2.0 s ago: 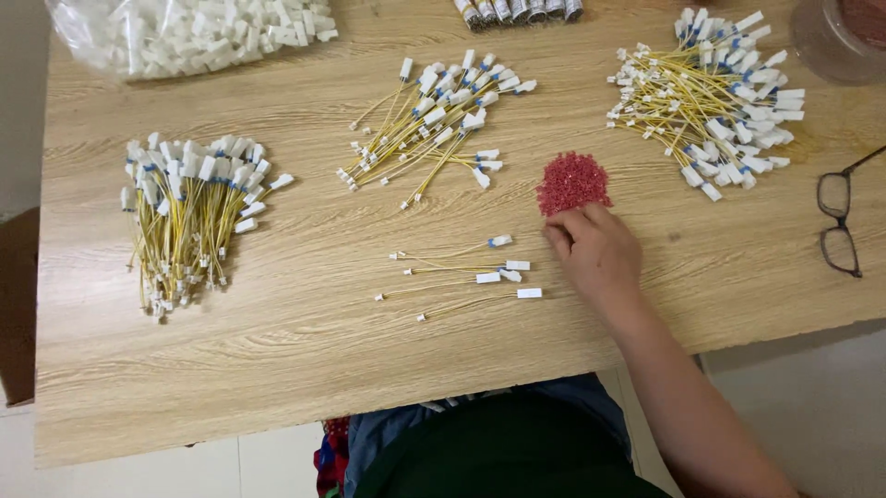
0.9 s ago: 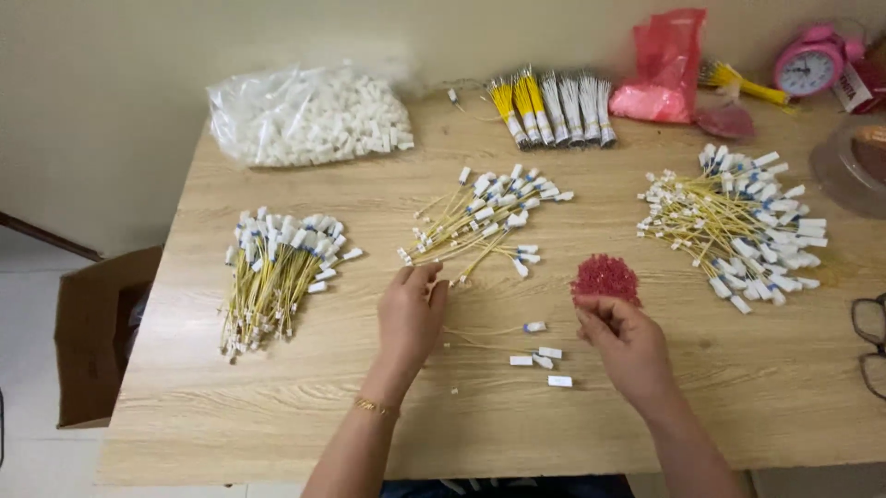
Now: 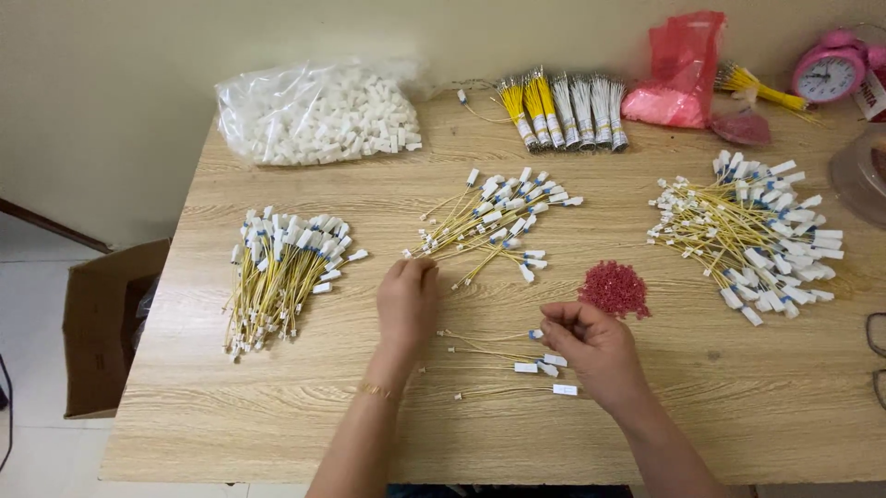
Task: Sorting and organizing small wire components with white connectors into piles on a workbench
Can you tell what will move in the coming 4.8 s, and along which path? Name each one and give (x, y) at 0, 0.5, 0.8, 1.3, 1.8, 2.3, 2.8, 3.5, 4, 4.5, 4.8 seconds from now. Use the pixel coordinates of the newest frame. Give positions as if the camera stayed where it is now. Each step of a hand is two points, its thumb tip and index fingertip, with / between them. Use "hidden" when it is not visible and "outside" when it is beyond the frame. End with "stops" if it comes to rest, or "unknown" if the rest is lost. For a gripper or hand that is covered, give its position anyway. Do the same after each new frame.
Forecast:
yellow wire with white connector: (469, 249) (480, 325) (481, 335) (479, 339) (483, 344) (485, 346) (484, 307) (497, 330) stops
yellow wire with white connector: hidden hidden hidden hidden hidden hidden hidden (461, 254) (444, 268) (459, 281) (496, 321)
left hand: (432, 270)/(433, 265) (457, 321)/(463, 326) (465, 335)/(463, 332) (468, 342)/(459, 325) (469, 343)/(460, 321) (474, 346)/(464, 325) (454, 328)/(453, 318) (453, 288)/(446, 285) (440, 282)/(435, 275) (450, 300)/(452, 291) (463, 322)/(465, 315)
right hand: (544, 329)/(543, 312) (496, 333)/(487, 325) (483, 344)/(477, 334) (478, 354)/(471, 331) (478, 358)/(476, 351) (484, 358)/(475, 354) (510, 321)/(501, 311) (596, 341)/(594, 331) (600, 343)/(596, 333) (592, 338)/(595, 339) (566, 345)/(569, 338)

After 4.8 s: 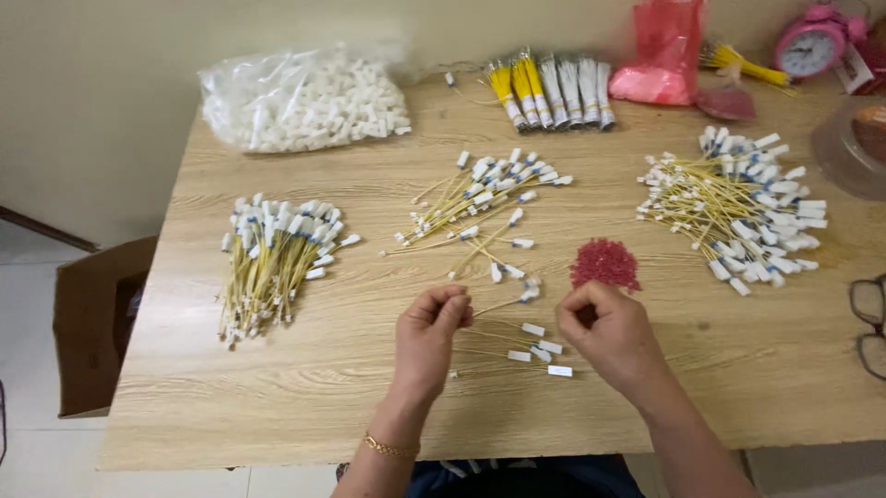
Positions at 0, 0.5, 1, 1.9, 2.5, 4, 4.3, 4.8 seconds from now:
yellow wire with white connector: (491, 296) (485, 310) (486, 316) (487, 311) (470, 288) (476, 314) (475, 317) (485, 315)
left hand: (458, 298)/(461, 291) (464, 309)/(466, 301) (470, 315)/(471, 308) (461, 314)/(452, 298) (431, 301)/(422, 289) (455, 315)/(452, 299) (452, 308)/(448, 294) (460, 301)/(456, 290)
right hand: (561, 316)/(563, 309) (499, 310)/(492, 306) (490, 319)/(486, 307) (508, 301)/(501, 295) (493, 305)/(486, 293) (488, 322)/(487, 326) (490, 328)/(479, 322) (502, 305)/(497, 298)

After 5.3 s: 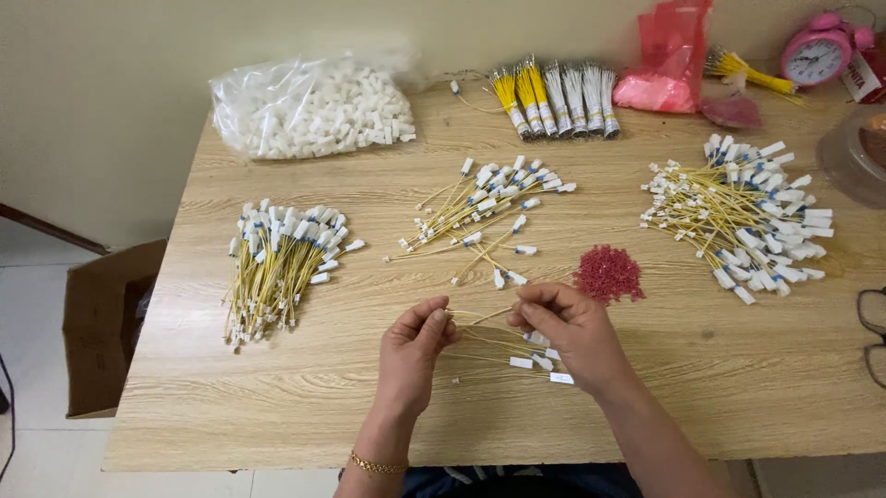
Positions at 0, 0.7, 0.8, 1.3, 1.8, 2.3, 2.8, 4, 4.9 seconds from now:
yellow wire with white connector: (487, 318) (480, 320) (480, 320) (469, 322) (475, 325) (472, 326) (464, 325) (498, 338) (498, 338)
yellow wire with white connector: (489, 250) (489, 250) (489, 250) (489, 250) (489, 250) (489, 250) (489, 250) (486, 254) (491, 325)
left hand: (444, 314)/(447, 303) (457, 324)/(462, 314) (459, 324)/(463, 316) (466, 329)/(457, 311) (470, 333)/(462, 313) (473, 336)/(467, 315) (467, 338)/(459, 312) (460, 286)/(451, 277) (443, 295)/(445, 284)
right hand: (525, 309)/(518, 296) (504, 329)/(495, 316) (505, 325)/(499, 317) (482, 330)/(478, 323) (482, 335)/(474, 322) (482, 340)/(480, 333) (479, 340)/(474, 334) (604, 323)/(605, 314) (559, 313)/(554, 303)

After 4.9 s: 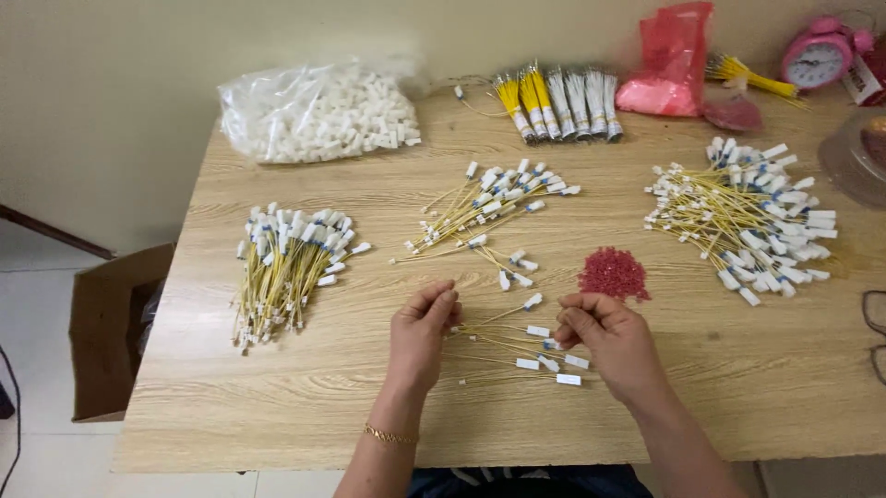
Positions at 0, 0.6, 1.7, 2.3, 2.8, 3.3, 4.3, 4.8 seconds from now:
yellow wire with white connector: (436, 256) (436, 256) (436, 256) (436, 256) (436, 256) (436, 256) (436, 274) (483, 330)
left hand: (451, 295)/(452, 285) (466, 325)/(467, 315) (475, 334)/(467, 317) (478, 333)/(469, 312) (480, 333)/(477, 314) (438, 312)/(437, 300) (394, 283)/(395, 279) (429, 307)/(427, 300)
right hand: (566, 312)/(561, 303) (496, 327)/(493, 318) (485, 332)/(479, 328) (486, 335)/(485, 332) (491, 331)/(478, 329) (578, 307)/(573, 293) (610, 314)/(616, 309) (576, 320)/(576, 312)

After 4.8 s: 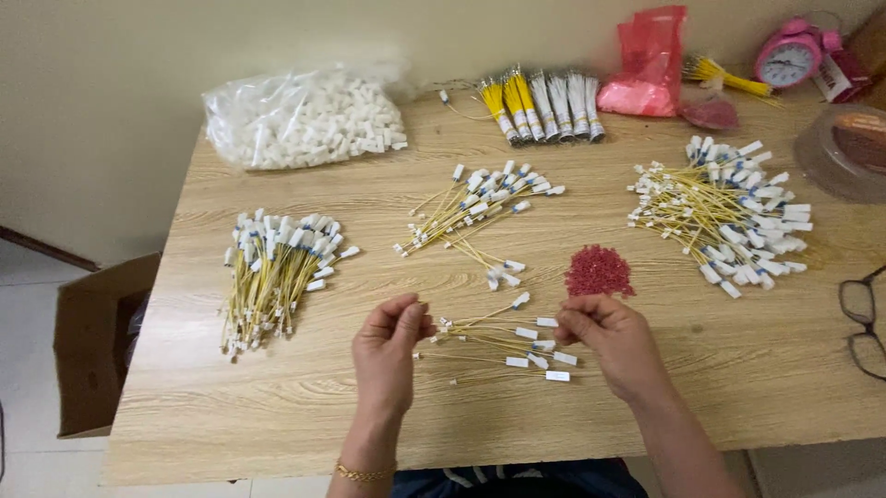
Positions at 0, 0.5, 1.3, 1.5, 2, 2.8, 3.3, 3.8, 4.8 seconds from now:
left hand: (419, 308)/(417, 301) (451, 322)/(454, 318) (464, 326)/(465, 317) (466, 328)/(458, 312) (469, 331)/(454, 313) (472, 335)/(461, 314) (470, 335)/(460, 312) (469, 333)/(458, 306) (441, 267)/(433, 252)
right hand: (565, 317)/(564, 309) (499, 326)/(495, 314) (493, 328)/(490, 321) (491, 332)/(488, 321) (485, 328)/(480, 322) (481, 333)/(480, 333) (480, 331)/(478, 327) (482, 332)/(475, 327) (518, 317)/(504, 305)

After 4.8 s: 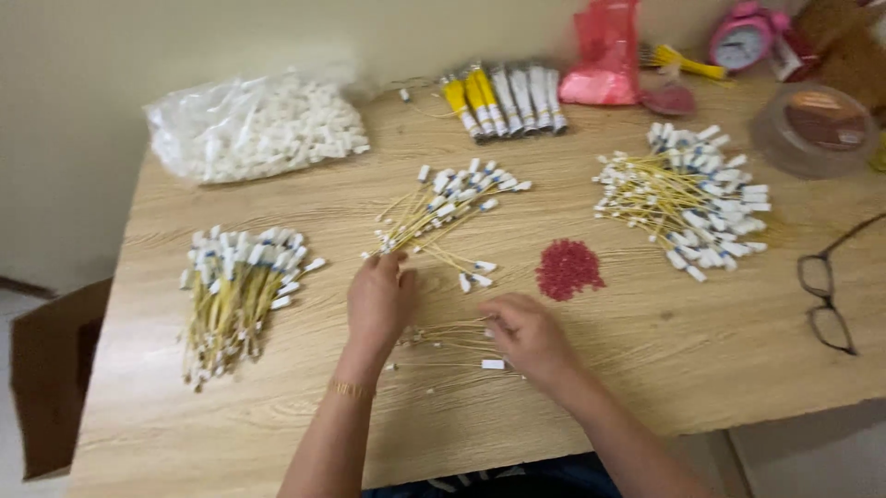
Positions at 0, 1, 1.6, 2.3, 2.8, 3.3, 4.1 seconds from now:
yellow wire with white connector: (450, 228) (453, 246) (417, 254) (438, 337) (436, 344) (431, 347) (426, 348)
left hand: (409, 275)/(401, 260) (415, 255)/(409, 253) (384, 272)/(386, 264) (415, 349)/(415, 339) (423, 350)/(423, 340) (427, 351)/(417, 331) (428, 353)/(420, 330)
right hand: (490, 322)/(476, 310) (569, 333)/(568, 326) (566, 322)/(570, 320) (463, 337)/(458, 338) (447, 350)/(440, 345) (443, 351)/(437, 347) (437, 349)/(431, 349)

